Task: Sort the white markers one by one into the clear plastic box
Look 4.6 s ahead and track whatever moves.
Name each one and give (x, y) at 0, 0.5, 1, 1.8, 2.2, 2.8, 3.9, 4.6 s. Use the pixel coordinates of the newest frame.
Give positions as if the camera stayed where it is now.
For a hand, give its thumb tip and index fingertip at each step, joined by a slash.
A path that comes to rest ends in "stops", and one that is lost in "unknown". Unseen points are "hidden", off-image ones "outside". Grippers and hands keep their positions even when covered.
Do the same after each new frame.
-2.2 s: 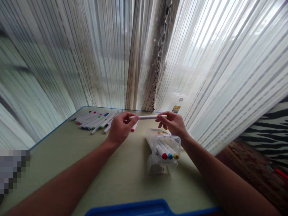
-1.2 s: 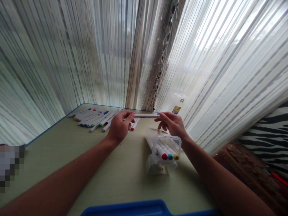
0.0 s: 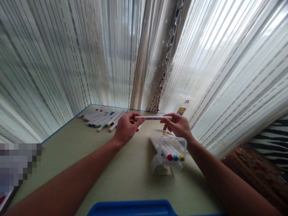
left hand: (147, 119)/(142, 118) (146, 118)/(142, 117) (141, 115)/(142, 116) (139, 115)/(141, 115) (140, 115)/(141, 114) (141, 115)/(141, 115) (142, 117)/(142, 116) (148, 119)/(144, 115)
right hand: (162, 118)/(162, 118) (162, 119)/(162, 118) (165, 115)/(162, 116) (168, 112)/(164, 117) (169, 111)/(164, 120) (170, 111)/(164, 122) (166, 115)/(165, 112) (166, 114)/(165, 116)

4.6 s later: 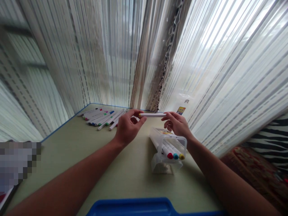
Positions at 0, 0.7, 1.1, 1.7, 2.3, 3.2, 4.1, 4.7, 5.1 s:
left hand: (148, 119)/(145, 115) (147, 121)/(147, 117) (150, 123)/(150, 118) (149, 123)/(150, 119) (142, 121)/(141, 119) (149, 121)/(147, 119) (141, 118)/(140, 116) (143, 117)/(141, 116) (141, 113)/(139, 123)

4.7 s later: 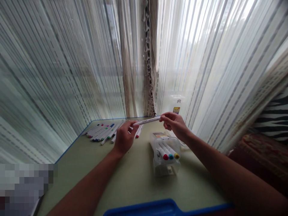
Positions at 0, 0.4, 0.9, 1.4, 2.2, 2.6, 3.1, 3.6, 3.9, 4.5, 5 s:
left hand: (139, 125)/(138, 124) (136, 122)/(137, 131) (139, 124)/(139, 125) (138, 123)/(137, 131) (141, 127)/(139, 124) (139, 128)/(138, 125) (141, 127)/(139, 125) (139, 123)/(139, 130) (136, 122)/(139, 132) (137, 123)/(138, 130) (139, 125)/(138, 123)

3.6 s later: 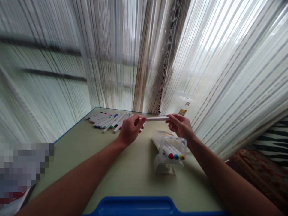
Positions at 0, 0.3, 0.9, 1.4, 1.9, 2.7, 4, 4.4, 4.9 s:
white marker with yellow ends: (156, 118) (156, 118) (155, 118) (155, 117) (155, 117) (177, 115) (197, 153) (183, 148) (167, 142)
left hand: (147, 118)/(144, 124) (144, 116)/(144, 126) (145, 117)/(143, 124) (146, 120)/(144, 117) (147, 119)/(145, 119) (144, 121)/(144, 119) (151, 135)/(156, 127) (152, 143)/(160, 131) (155, 143)/(160, 132)
right hand: (169, 115)/(167, 118) (170, 115)/(168, 118) (169, 116)/(167, 116) (167, 119)/(167, 115) (170, 115)/(168, 115) (197, 111)/(195, 110) (242, 175)/(245, 164) (209, 160)/(208, 150) (186, 155)/(184, 152)

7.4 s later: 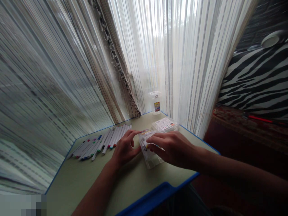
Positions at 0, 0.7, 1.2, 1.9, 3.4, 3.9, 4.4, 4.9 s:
white marker with red ends: hidden hidden (130, 130) (130, 130) (132, 133) (130, 129) (135, 122) (134, 122)
left hand: (141, 146)/(142, 133) (133, 144)/(138, 133) (130, 137)/(132, 135) (129, 138)/(130, 136) (133, 139)/(131, 135) (127, 135)/(126, 130) (127, 130)/(127, 128) (127, 130)/(126, 127)
right hand: (151, 147)/(151, 147) (146, 112)/(146, 116) (146, 118)/(146, 120) (146, 121)/(146, 124) (146, 123)/(145, 125) (145, 122)/(145, 125) (141, 121)/(141, 120) (142, 118)/(142, 117)

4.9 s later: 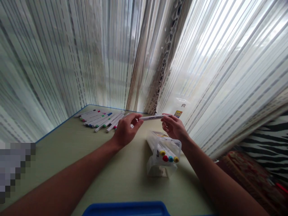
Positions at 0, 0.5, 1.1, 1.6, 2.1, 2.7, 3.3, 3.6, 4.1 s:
left hand: (142, 121)/(142, 118) (142, 120)/(142, 118) (140, 119)/(142, 116) (140, 119)/(141, 117) (139, 118)/(139, 116) (137, 118)/(139, 116) (137, 117)/(139, 115) (139, 119)/(139, 115) (136, 115)/(139, 116)

